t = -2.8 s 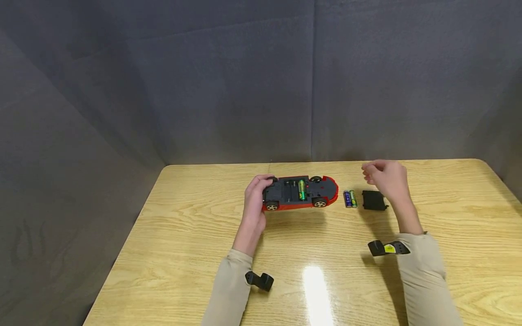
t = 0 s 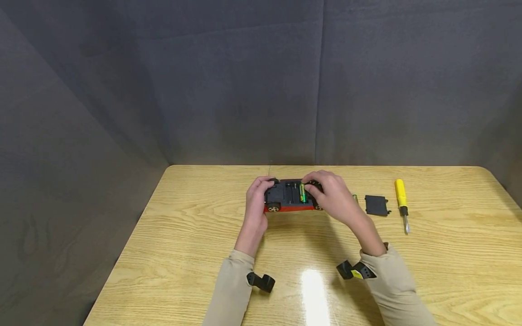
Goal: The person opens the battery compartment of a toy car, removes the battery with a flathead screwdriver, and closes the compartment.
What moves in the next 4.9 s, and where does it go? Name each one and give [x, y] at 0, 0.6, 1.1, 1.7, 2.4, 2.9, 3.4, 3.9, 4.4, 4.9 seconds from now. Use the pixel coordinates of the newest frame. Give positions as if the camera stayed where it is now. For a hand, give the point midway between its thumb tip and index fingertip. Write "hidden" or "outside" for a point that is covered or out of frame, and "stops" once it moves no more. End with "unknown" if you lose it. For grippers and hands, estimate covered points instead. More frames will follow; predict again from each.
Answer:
green AA battery: [303, 193] [304, 195] [305, 195] [304, 196] [302, 190] [314, 179] [321, 174] [328, 172] [338, 172] [343, 173]
right hand: [303, 184] [302, 185] [302, 184] [299, 183] [300, 179] [312, 167] [321, 162] [329, 161] [338, 160] [343, 163]

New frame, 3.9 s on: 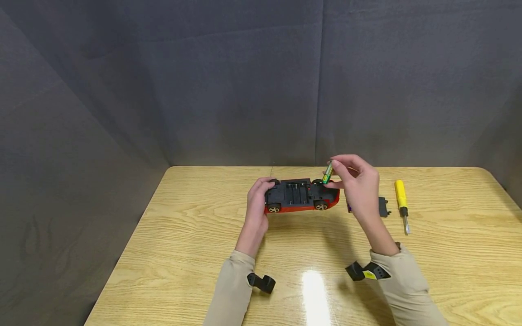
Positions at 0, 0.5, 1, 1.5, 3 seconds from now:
green AA battery: [328, 173] [337, 173] [343, 174] [344, 175] [345, 182]
right hand: [329, 162] [338, 161] [343, 164] [343, 165] [342, 171]

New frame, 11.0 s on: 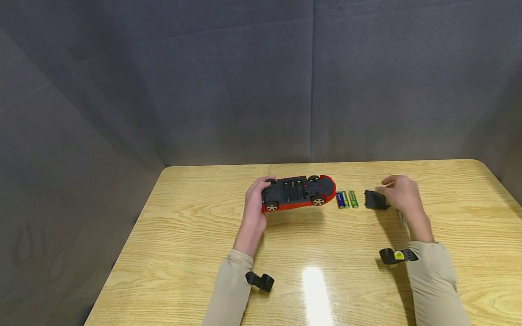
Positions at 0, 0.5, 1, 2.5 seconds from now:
black battery cover: [376, 200] [375, 200] [374, 200] [372, 161]
right hand: [374, 185] [373, 191] [372, 191] [374, 157]

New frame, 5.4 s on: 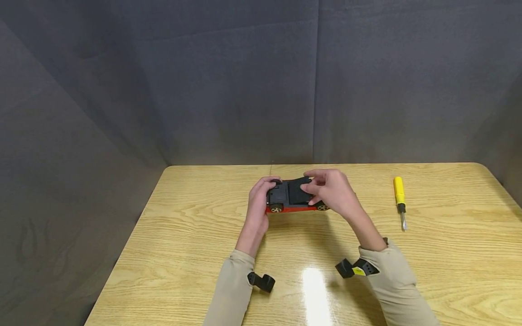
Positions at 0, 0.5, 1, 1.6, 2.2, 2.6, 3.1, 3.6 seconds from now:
right hand: [302, 180] [304, 182] [304, 182] [304, 184] [301, 185] [308, 178] [309, 181] [313, 174]

